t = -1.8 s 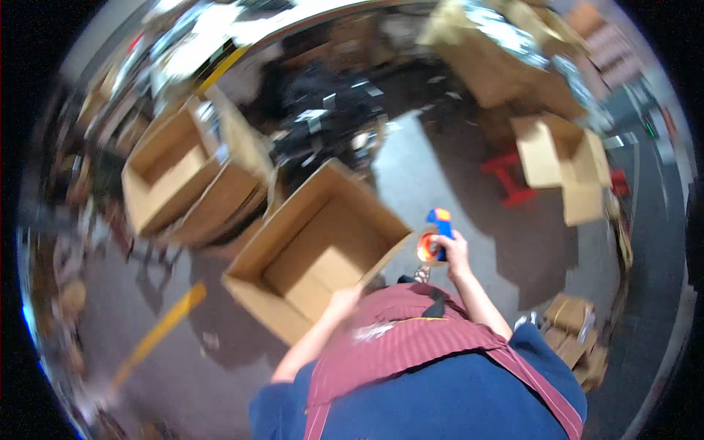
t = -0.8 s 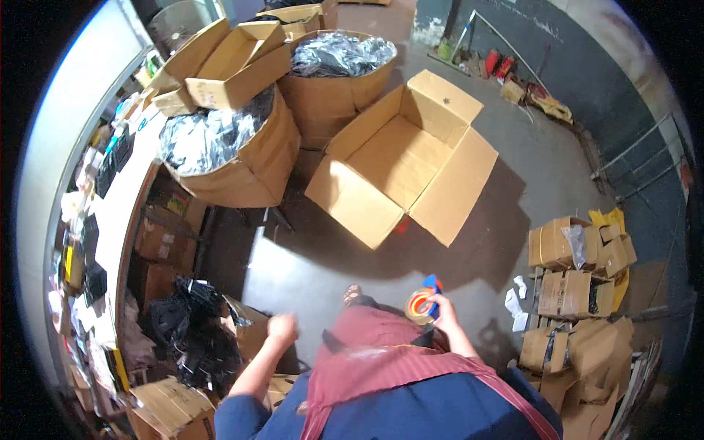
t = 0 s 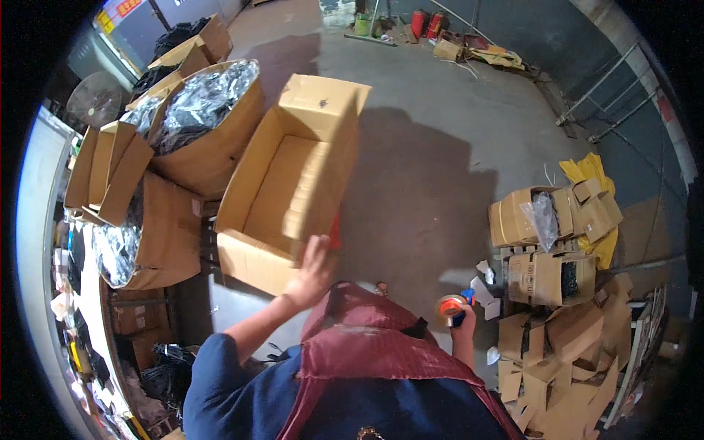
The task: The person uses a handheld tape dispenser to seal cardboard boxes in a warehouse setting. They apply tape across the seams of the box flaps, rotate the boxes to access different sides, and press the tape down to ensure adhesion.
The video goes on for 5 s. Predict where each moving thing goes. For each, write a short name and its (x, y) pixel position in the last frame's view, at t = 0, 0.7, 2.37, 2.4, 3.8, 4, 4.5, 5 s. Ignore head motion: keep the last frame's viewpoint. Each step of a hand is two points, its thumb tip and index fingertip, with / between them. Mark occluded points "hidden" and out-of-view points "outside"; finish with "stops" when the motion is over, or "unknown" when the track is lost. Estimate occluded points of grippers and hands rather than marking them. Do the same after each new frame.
blue and orange tape dispenser: (454, 307) (414, 132) (344, 78) (340, 80) (321, 15) (315, 36) (326, 50) (344, 52)
large cardboard box with flaps: (292, 185) (299, 179) (242, 151) (240, 149) (260, 153) stops
left hand: (327, 279)/(333, 256) (310, 140)/(298, 131) (340, 127)/(329, 119) (336, 131)/(324, 123) (303, 100)/(294, 119) (276, 56)/(302, 75) (298, 51)/(297, 62) (276, 88)/(274, 102)
right hand: (462, 306)/(459, 300) (427, 126)/(412, 125) (362, 65)/(321, 64) (361, 69)/(320, 70) (324, 3)/(287, 32) (338, 19)/(302, 39) (352, 42)/(326, 45) (365, 50)/(334, 44)

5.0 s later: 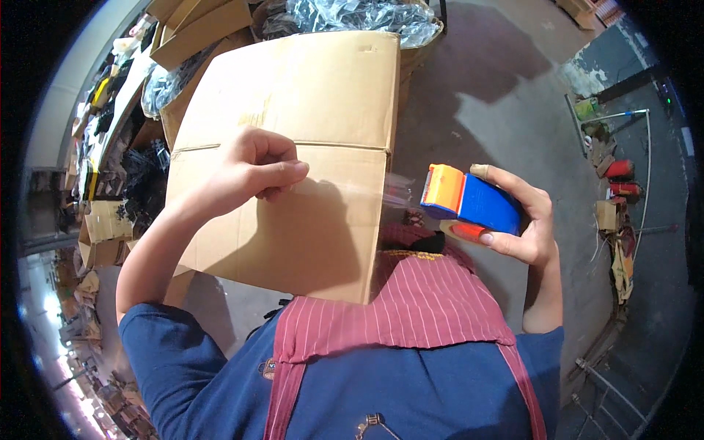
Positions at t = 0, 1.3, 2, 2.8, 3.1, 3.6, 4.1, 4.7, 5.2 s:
blue and orange tape dispenser: (471, 203) (435, 192) (439, 204) (407, 168) (420, 154) (406, 137) (400, 166) (236, 236) (215, 267)
large cardboard box with flaps: (288, 165) (283, 172) (310, 186) (296, 147) (302, 133) (309, 117) (291, 155) (266, 192) (238, 209)
left hand: (309, 169)/(289, 185) (196, 277)/(192, 266) (416, 271)/(398, 250) (339, 214)/(329, 212) (341, 187)/(327, 180) (351, 142)/(349, 149) (270, 275)/(271, 252) (227, 308)/(225, 285) (213, 322)/(213, 300)
right hand: (489, 240)/(483, 171) (454, 216)/(445, 166) (446, 224)/(434, 176) (420, 186)/(410, 121) (432, 179)/(423, 129) (424, 155)/(408, 103) (424, 174)/(383, 133) (235, 235)/(203, 236) (221, 265)/(193, 268)

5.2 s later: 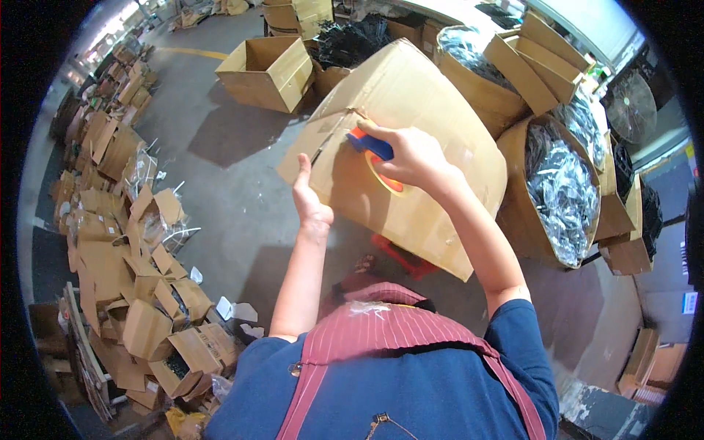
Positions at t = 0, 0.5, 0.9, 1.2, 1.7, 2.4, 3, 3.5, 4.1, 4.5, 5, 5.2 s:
blue and orange tape dispenser: (374, 152) (423, 144) (457, 155) (397, 162) (410, 179) (509, 297) (494, 294) (495, 293) (502, 300) (515, 298) stops
large cardboard box with flaps: (401, 154) (408, 149) (430, 217) (430, 210) (427, 206) (430, 202) (455, 190) (450, 189) (436, 213) (442, 209) (449, 212) (458, 214)
left hand: (305, 154)/(319, 148) (318, 132)/(341, 129) (323, 136)/(353, 136) (322, 159)/(335, 159) (309, 147)/(318, 147) (314, 122)/(323, 123) (341, 158)/(315, 159) (366, 203)/(345, 176) (429, 272)/(435, 273) (429, 268)/(434, 276) (432, 263)/(434, 268) (439, 281)/(427, 298)
right hand: (379, 158)/(365, 129) (431, 159)/(414, 108) (449, 150)/(447, 131) (384, 149)/(385, 145) (402, 184)/(395, 160) (509, 319)/(507, 286) (497, 316)/(493, 284) (497, 314)/(496, 285) (506, 321)/(503, 287) (520, 322)/(515, 285) (516, 305)/(505, 277) (518, 302)/(506, 274)

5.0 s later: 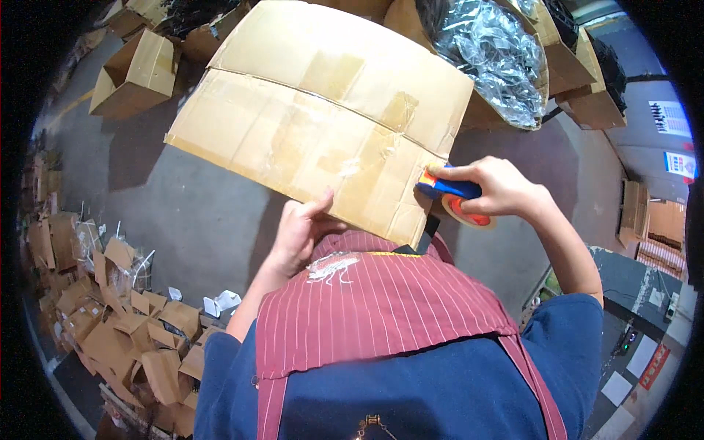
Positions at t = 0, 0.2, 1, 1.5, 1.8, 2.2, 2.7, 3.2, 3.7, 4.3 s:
blue and orange tape dispenser: (453, 194) (456, 190) (451, 183) (459, 189) (475, 206) (464, 187) (467, 219) (482, 212) (489, 206) (480, 206)
large cardboard box with flaps: (324, 119) (334, 117) (326, 110) (326, 113) (334, 123) (346, 122) (348, 154) (349, 137) (378, 183) (349, 151)
left hand: (325, 190)/(336, 192) (333, 216)/(331, 239) (172, 130)/(182, 128) (330, 173)/(337, 167) (328, 181)/(336, 175) (302, 201)/(338, 173) (426, 209)/(438, 197) (433, 203)/(455, 193) (448, 193)/(470, 189) (408, 233)/(387, 225)
right hand: (462, 207)/(436, 172) (464, 202)/(437, 168) (463, 200)/(436, 163) (468, 202)/(437, 164) (490, 219)/(461, 182) (476, 199)/(449, 155) (472, 225)/(448, 191) (486, 217)/(456, 185) (489, 213)/(464, 181) (485, 217)/(459, 181)

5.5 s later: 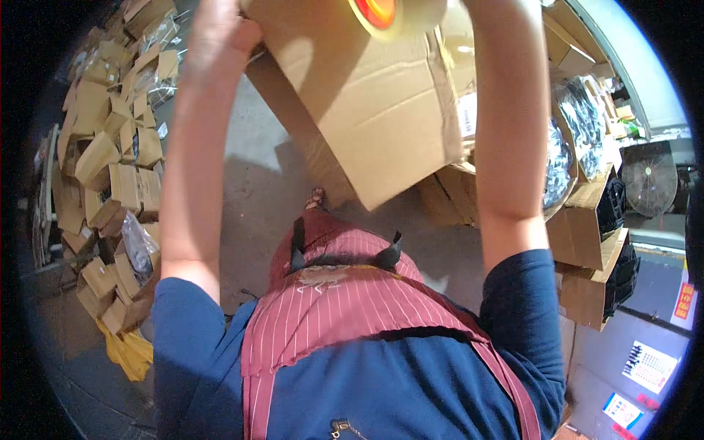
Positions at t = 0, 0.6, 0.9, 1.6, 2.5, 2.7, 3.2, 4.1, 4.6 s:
blue and orange tape dispenser: (387, 14) (320, 8) (335, 9) (413, 116) (411, 149) (409, 151) (411, 145) (381, 119) (405, 120)
large cardboard box with flaps: (357, 99) (351, 58) (363, 67) (371, 78) (368, 47) (374, 53) (361, 32) (365, 73) (369, 79)
left hand: outside (269, 8)/(298, 12) (278, 13)/(297, 15) (276, 5)/(289, 6) (345, 35)/outside (321, 69)/(345, 101) (260, 18)/(276, 23) (405, 149)/(423, 159) (434, 153)/(466, 159)
right hand: outside outside (325, 5)/outside (414, 144)/(413, 93) (409, 175)/(416, 123) (408, 174)/(419, 122) (415, 175)/(419, 112) (389, 145)/(390, 92) (387, 114)/(395, 100)

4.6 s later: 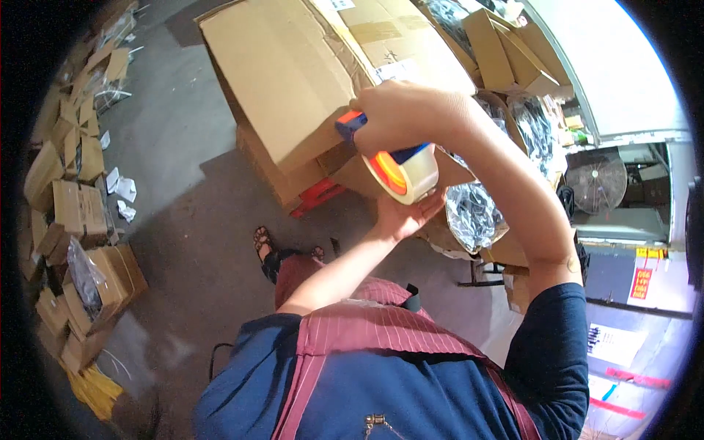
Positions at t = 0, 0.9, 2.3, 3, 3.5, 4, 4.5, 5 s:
blue and orange tape dispenser: (387, 152) (403, 132) (413, 32) outside outside (305, 25) (344, 155) (342, 165)
large cardboard box with flaps: (330, 93) (330, 100) (384, 115) (317, 52) (320, 72) (298, 74) (313, 80) (318, 61)
left hand: (395, 174)/(428, 180) (333, 170)/(299, 148) (291, 3)/(302, 6) outside outside outside outside/(262, 0) outside/(240, 9)
right hand: (370, 145)/(373, 126) (380, 133)/(389, 118) (399, 28)/outside outside outside (296, 38)/(303, 18) (338, 184)/(346, 139) (335, 191)/(345, 151)

